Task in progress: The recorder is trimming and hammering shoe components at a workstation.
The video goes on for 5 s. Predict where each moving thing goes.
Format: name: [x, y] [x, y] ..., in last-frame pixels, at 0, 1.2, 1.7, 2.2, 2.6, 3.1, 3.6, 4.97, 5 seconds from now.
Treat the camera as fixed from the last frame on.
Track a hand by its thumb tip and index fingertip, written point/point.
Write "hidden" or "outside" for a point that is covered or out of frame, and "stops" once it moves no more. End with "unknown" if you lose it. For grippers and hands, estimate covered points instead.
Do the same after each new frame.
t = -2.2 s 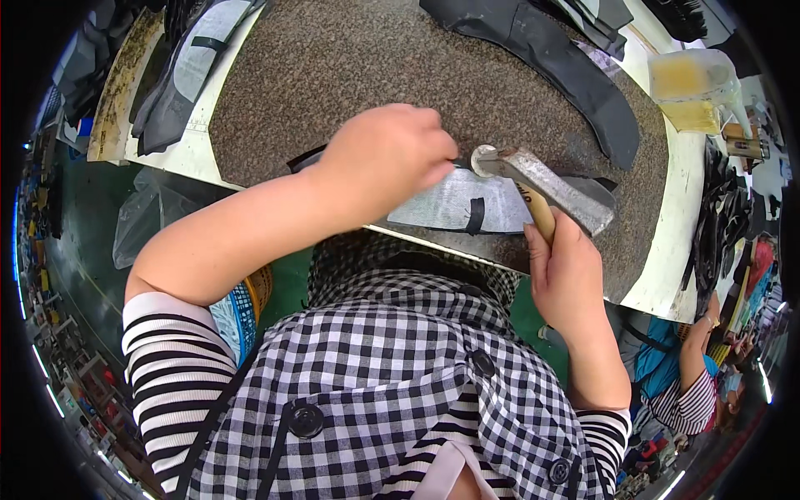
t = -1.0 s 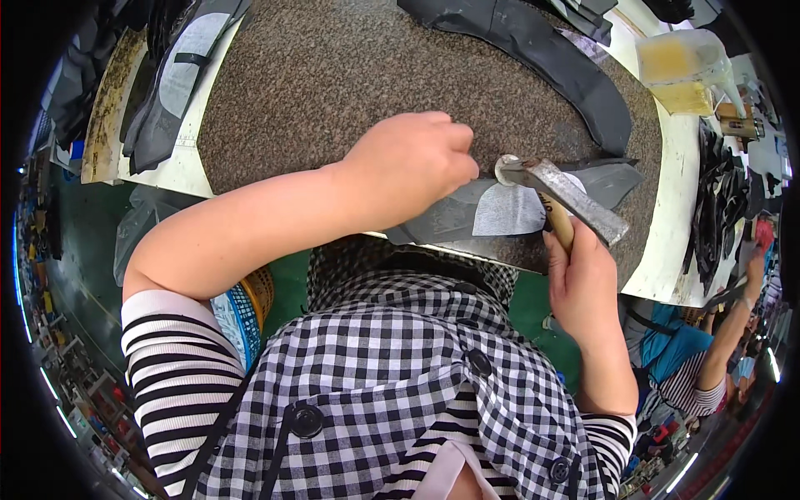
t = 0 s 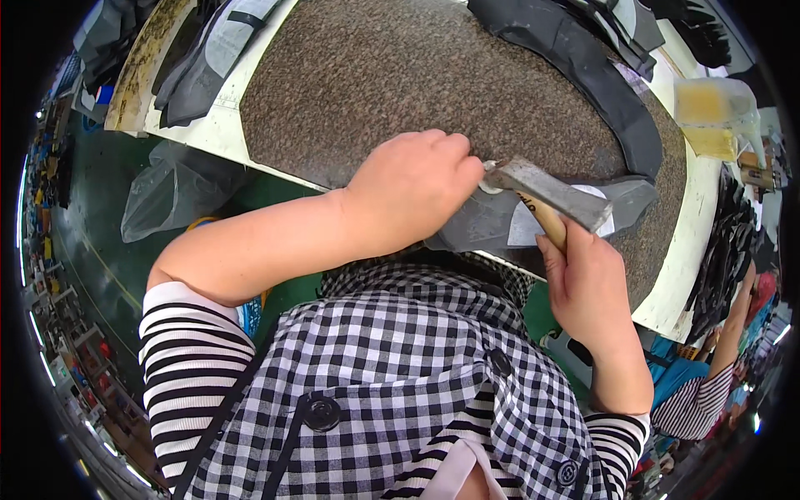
wooden-handled shoe hammer: [542, 209] [629, 196] [646, 217] [643, 206] [632, 201] [638, 211] [613, 179] [606, 222] [608, 219]
black and gray shoe upper with white patch: [535, 217] [537, 203] [285, 9] [241, 11] stops
black and gray shoe upper with white patch: [591, 66] [591, 66] [591, 66] [593, 57] [587, 70] [507, 162] [460, 181] [502, 184] [500, 183]
left hand: [452, 190]/[462, 170] [449, 195]/[444, 176] [308, 64]/[260, 12] [603, 140]/[608, 131] [603, 133]/[601, 126] [549, 198]/[550, 173] [457, 143]/[433, 123] [549, 169]/[552, 166] [548, 170]/[551, 167]
right hand: [542, 244]/[561, 231] [598, 228]/[600, 220] [639, 231]/[623, 231] [632, 220]/[614, 219] [619, 212]/[604, 213] [599, 217]/[609, 203] [582, 194]/[591, 181] [602, 250]/[613, 247] [605, 248]/[616, 245]

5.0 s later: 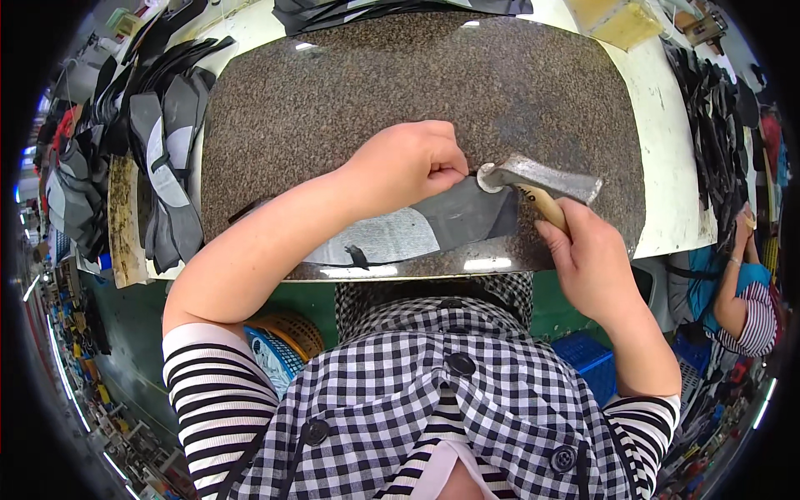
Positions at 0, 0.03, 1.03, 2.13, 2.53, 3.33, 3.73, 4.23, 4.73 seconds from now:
wooden-handled shoe hammer: [538, 195] [536, 192] [522, 180] [501, 212] [499, 200] [550, 203] [532, 217] [508, 223] [493, 224]
black and gray shoe upper with white patch: [381, 234] [380, 234] [383, 242] [375, 264] [363, 266] [464, 238] [459, 246] [421, 254] [411, 268]
left hand: [454, 177]/[456, 172] [453, 178]/[456, 173] [441, 191]/[436, 182] [398, 215]/[409, 206] [395, 217]/[396, 210] [449, 228]/[457, 211] [433, 226]/[439, 216] [405, 227]/[405, 221] [385, 256]/[393, 236]
right hand: [545, 227]/[559, 216] [546, 224]/[560, 213] [534, 209]/[548, 199] [509, 236]/[506, 212] [508, 230]/[508, 205] [540, 238]/[538, 217] [527, 248]/[523, 225] [510, 253]/[509, 238] [498, 258]/[500, 231]

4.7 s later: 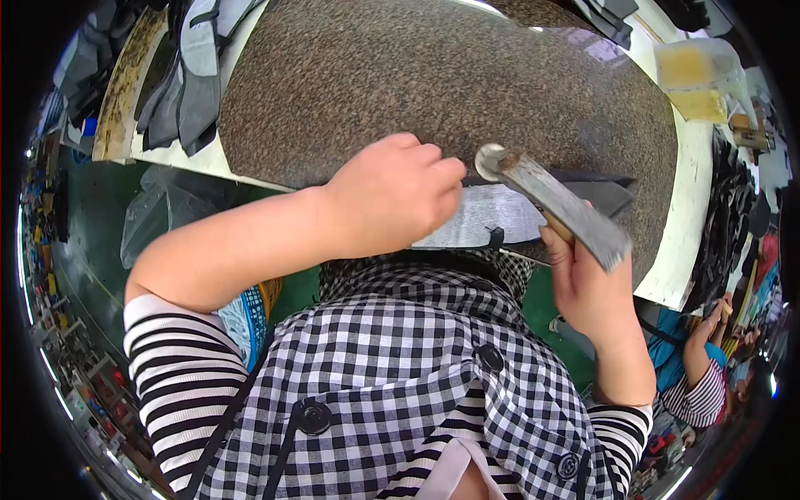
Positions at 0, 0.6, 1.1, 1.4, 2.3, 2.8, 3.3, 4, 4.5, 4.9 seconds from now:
wooden-handled shoe hammer: [551, 207] [589, 192] [565, 209] [565, 211] [551, 198] [536, 193] [533, 200] [656, 184] [648, 198] [640, 177]
black and gray shoe upper with white patch: [484, 217] [552, 197] [548, 207] [544, 207] [538, 198] [538, 200] [544, 196] [514, 177] outside [194, 34]
left hand: [431, 199]/[447, 182] [502, 187]/[511, 176] [470, 192]/[493, 178] [474, 199]/[496, 182] [449, 186]/[466, 173] [446, 178]/[452, 164] [439, 199]/[451, 182] [415, 142]/[426, 123] [275, 31]/[200, 12] outside
right hand: [545, 242]/[556, 217] [583, 227]/[596, 213] [563, 232]/[581, 222] [563, 238]/[574, 216] [546, 235]/[554, 211] [536, 230]/[547, 208] [533, 224]/[542, 195] [625, 203]/[617, 196] [650, 211]/[637, 213] [634, 191]/[616, 192]

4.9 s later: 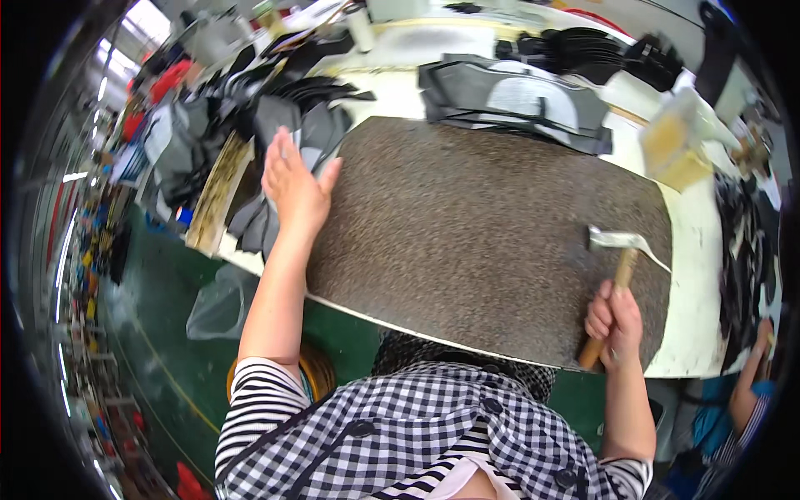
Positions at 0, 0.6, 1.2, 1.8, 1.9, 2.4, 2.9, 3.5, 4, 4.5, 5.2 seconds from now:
wooden-handled shoe hammer: [624, 272] [616, 255] [602, 263] [594, 269] [606, 246] [647, 221] [586, 343] [585, 330] [582, 328] stops
black and gray shoe upper with white patch: [519, 102] [528, 131] [488, 247] [460, 252] [449, 273] [445, 309] [456, 318] [459, 322] [456, 325] [457, 329] [465, 336]
black and gray shoe upper with white patch: hidden [527, 150] [503, 236] [472, 241] [495, 253] [533, 206] stops
left hand: [337, 163]/[280, 131] [544, 178]/[552, 159] [481, 281]/[492, 269] [490, 311]/[504, 307] [459, 297]/[464, 288] [511, 314]/[514, 299] [532, 303]/[532, 296] [531, 303]/[536, 298] [522, 308]/[531, 300] [509, 310]/[516, 301] [496, 312]/[499, 305]
right hand: [619, 286]/[606, 292] [614, 270]/[599, 279] [566, 306]/[583, 280] [558, 291]/[572, 280] [583, 258]/[592, 247] [630, 247]/[633, 251] [576, 363]/[578, 350] [582, 347]/[590, 331] [580, 344]/[586, 329] [575, 342]/[579, 324] [561, 342]/[563, 331]

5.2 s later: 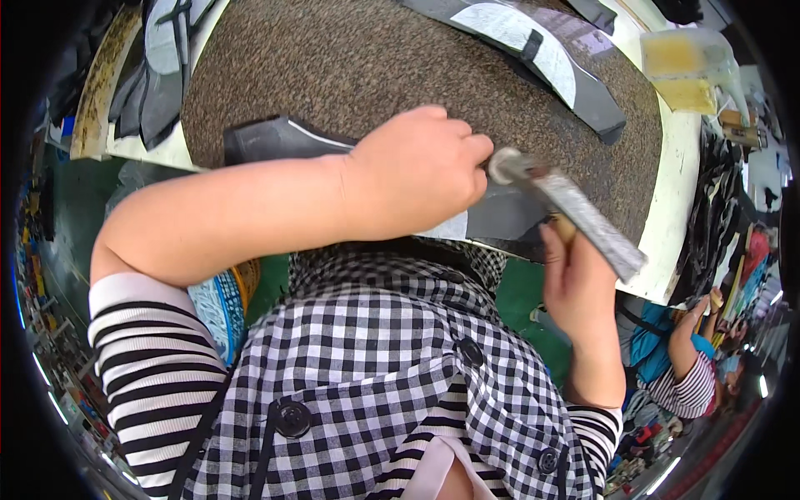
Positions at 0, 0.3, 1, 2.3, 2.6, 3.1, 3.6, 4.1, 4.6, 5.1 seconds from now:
wooden-handled shoe hammer: [562, 214] [551, 203] [584, 201] [536, 190] [519, 189] [496, 196] [581, 209] [552, 215] [544, 214] [521, 198]
black and gray shoe upper with white patch: [406, 206] [406, 218] [459, 211] [449, 195] [439, 197] [437, 212] [536, 206] [534, 209] [527, 210] [513, 200]
left hand: [454, 175]/[459, 166] [429, 184]/[430, 173] [495, 163]/[489, 155] [420, 172]/[432, 155] [410, 176]/[410, 160] [386, 198]/[402, 181] [483, 196]/[498, 183] [458, 175]/[481, 168] [426, 188]/[451, 170] [415, 183]/[426, 164]
right hand: [541, 229]/[544, 215] [531, 227]/[534, 213] [571, 225]/[580, 212] [527, 216]/[534, 203] [513, 217]/[519, 198] [496, 223]/[500, 198] [568, 228]/[576, 213] [546, 236]/[554, 219] [530, 240]/[535, 222] [518, 223]/[518, 202]

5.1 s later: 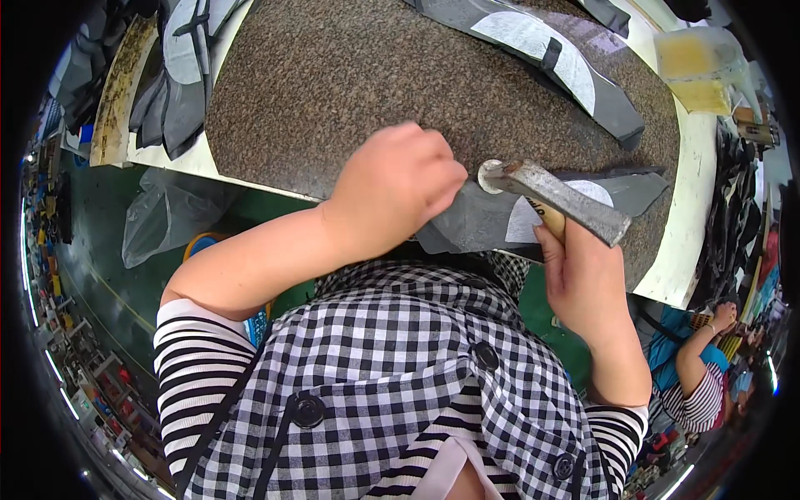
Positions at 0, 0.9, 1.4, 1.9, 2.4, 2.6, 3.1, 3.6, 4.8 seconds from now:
wooden-handled shoe hammer: [548, 207] [534, 207] [651, 203] [657, 210] [656, 202] [653, 204] [609, 208] [622, 233] [601, 217]
black and gray shoe upper with white patch: [540, 210] [538, 213] [521, 198] [227, 4] [191, 31] stops
black and gray shoe upper with white patch: [542, 52] [542, 52] [542, 52] [542, 52] [531, 48] [469, 156] [452, 207] [443, 192] [447, 201]
left hand: [445, 192]/[456, 174] [438, 212]/[452, 189] [458, 189]/[457, 164] [254, 46]/[203, 12] [600, 103]/[617, 80] [545, 153]/[562, 122] [538, 203]/[541, 181] [542, 175]/[543, 165] [524, 181]/[531, 167]
right hand: [544, 232]/[545, 211] [536, 240]/[538, 209] [623, 216]/[620, 206] [660, 215]/[647, 214] [654, 208]/[638, 207] [647, 210]/[632, 209] [560, 218]/[590, 216] [609, 243]/[617, 235] [593, 243]/[605, 224]

